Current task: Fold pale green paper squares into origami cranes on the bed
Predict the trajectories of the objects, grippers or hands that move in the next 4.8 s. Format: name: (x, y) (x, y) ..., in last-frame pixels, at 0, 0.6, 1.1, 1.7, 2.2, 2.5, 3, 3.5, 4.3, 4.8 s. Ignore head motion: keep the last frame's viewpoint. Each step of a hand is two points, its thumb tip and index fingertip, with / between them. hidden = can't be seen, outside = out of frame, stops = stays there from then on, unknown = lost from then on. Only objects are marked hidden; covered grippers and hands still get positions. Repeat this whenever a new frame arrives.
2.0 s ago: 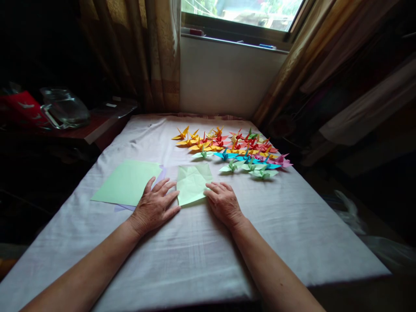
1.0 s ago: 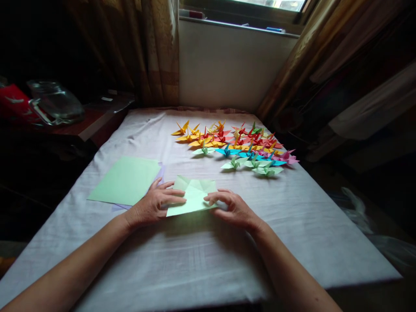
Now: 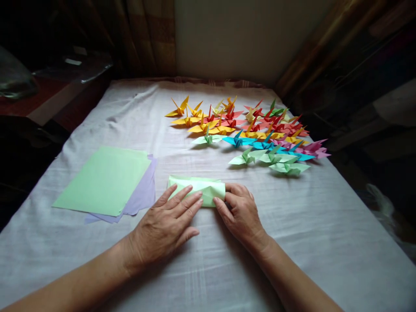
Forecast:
pale green folded origami paper: (198, 191) (197, 189) (196, 188) (197, 191) (193, 191) (196, 192) (197, 201) (203, 199) (202, 198) (201, 191)
left hand: (195, 227)/(202, 204) (200, 237)/(204, 200) (200, 239)/(203, 200) (193, 237)/(198, 205) (168, 222)/(170, 210) (174, 201)/(176, 201) (177, 191)/(180, 181) (203, 233)/(206, 202) (194, 228)/(201, 216) (193, 210)/(199, 193)
right hand: (216, 198)/(217, 205) (216, 194)/(221, 178) (206, 217)/(200, 205) (219, 218)/(212, 208) (219, 214)/(213, 209) (218, 209)/(213, 204) (229, 208)/(221, 206) (227, 206)/(225, 204) (218, 210)/(212, 207) (212, 193)/(213, 201)

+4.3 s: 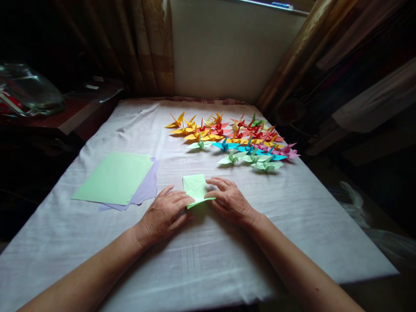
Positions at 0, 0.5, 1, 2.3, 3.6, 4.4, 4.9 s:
left hand: (190, 213)/(195, 205) (189, 199)/(194, 185) (199, 213)/(202, 196) (186, 189)/(182, 194) (187, 188)/(182, 196) (185, 189)/(184, 182) (189, 197)/(188, 191)
right hand: (210, 200)/(205, 199) (205, 187)/(206, 194) (205, 186)/(206, 183) (206, 196)/(207, 195) (206, 192)/(209, 198) (205, 193)/(204, 191) (203, 196)/(204, 193)

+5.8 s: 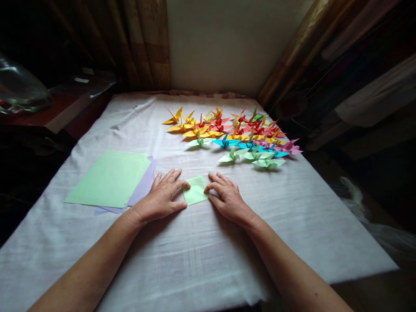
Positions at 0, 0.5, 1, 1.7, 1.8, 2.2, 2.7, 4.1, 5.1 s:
pale green folded origami paper: (196, 190) (194, 188) (197, 178) (196, 182) (196, 182) (198, 179) (198, 179) (195, 182) (199, 179)
left hand: (183, 203)/(187, 191) (184, 199)/(185, 178) (186, 192)/(190, 191) (181, 196)/(181, 197) (179, 193)/(181, 189) (184, 203)/(196, 195) (192, 211)/(196, 195) (173, 209)/(179, 197) (197, 211)/(198, 195)
right hand: (212, 195)/(205, 193) (203, 185)/(203, 178) (205, 192)/(199, 195) (198, 196)/(198, 198) (199, 193)/(200, 198) (199, 190)/(202, 196) (199, 190)/(202, 195) (201, 193)/(201, 194) (204, 193)/(201, 194)

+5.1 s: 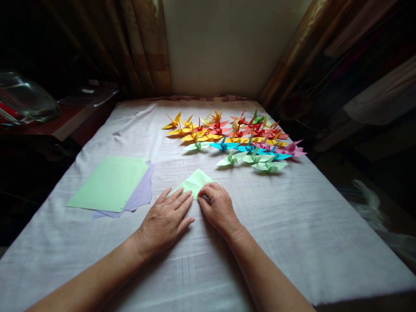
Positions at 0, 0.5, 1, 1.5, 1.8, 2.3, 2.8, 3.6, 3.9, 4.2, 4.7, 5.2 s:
pale green folded origami paper: (196, 183) (195, 185) (197, 184) (192, 187) (196, 192) (195, 194) (189, 187) stops
left hand: (192, 216)/(194, 200) (181, 207)/(185, 197) (186, 197)/(185, 194) (171, 186)/(170, 168) (185, 202)/(191, 190) (190, 217)/(192, 194) (187, 212)/(188, 205) (175, 199)/(178, 188) (174, 200)/(181, 188) (187, 212)/(191, 197) (189, 217)/(191, 197) (176, 226)/(181, 203)
right hand: (201, 197)/(198, 198) (220, 195)/(210, 183) (213, 191)/(205, 180) (209, 189)/(206, 191) (206, 191)/(205, 184) (213, 200)/(199, 187) (199, 204)/(193, 202) (197, 194)/(197, 196) stops

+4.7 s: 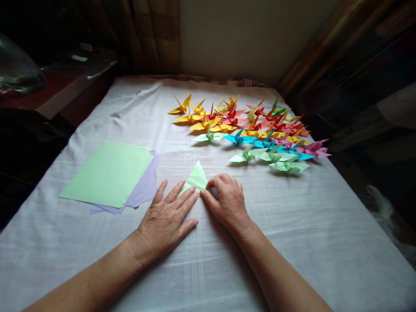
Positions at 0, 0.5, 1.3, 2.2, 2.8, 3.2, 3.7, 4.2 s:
pale green folded origami paper: (196, 179) (195, 183) (199, 182) (200, 178) (199, 179) (201, 193) stops
left hand: (198, 218)/(199, 195) (182, 226)/(189, 201) (191, 199)/(194, 183) (190, 187)/(197, 171) (193, 188)/(196, 181) (201, 199)/(206, 186) (202, 200)/(206, 187) (201, 200)/(204, 184)

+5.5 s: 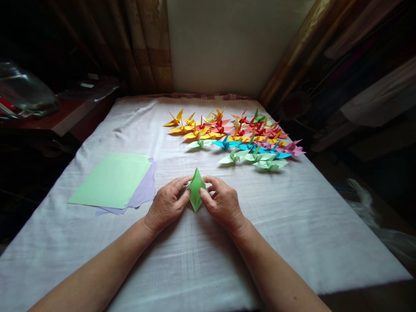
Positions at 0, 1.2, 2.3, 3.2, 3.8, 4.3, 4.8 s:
pale green folded origami paper: (196, 190) (195, 191) (191, 193) (190, 198) (189, 205) stops
left hand: (189, 191)/(195, 178) (194, 178)/(199, 177) (191, 177)/(195, 185) (190, 192)/(196, 182) (186, 225)/(192, 191) (183, 232)/(191, 206) (185, 234)/(191, 205)
right hand: (202, 190)/(200, 182) (205, 186)/(203, 174) (197, 193)/(188, 187) (214, 193)/(199, 195) (204, 201)/(195, 200) (201, 201)/(193, 200) (193, 194)/(185, 187)

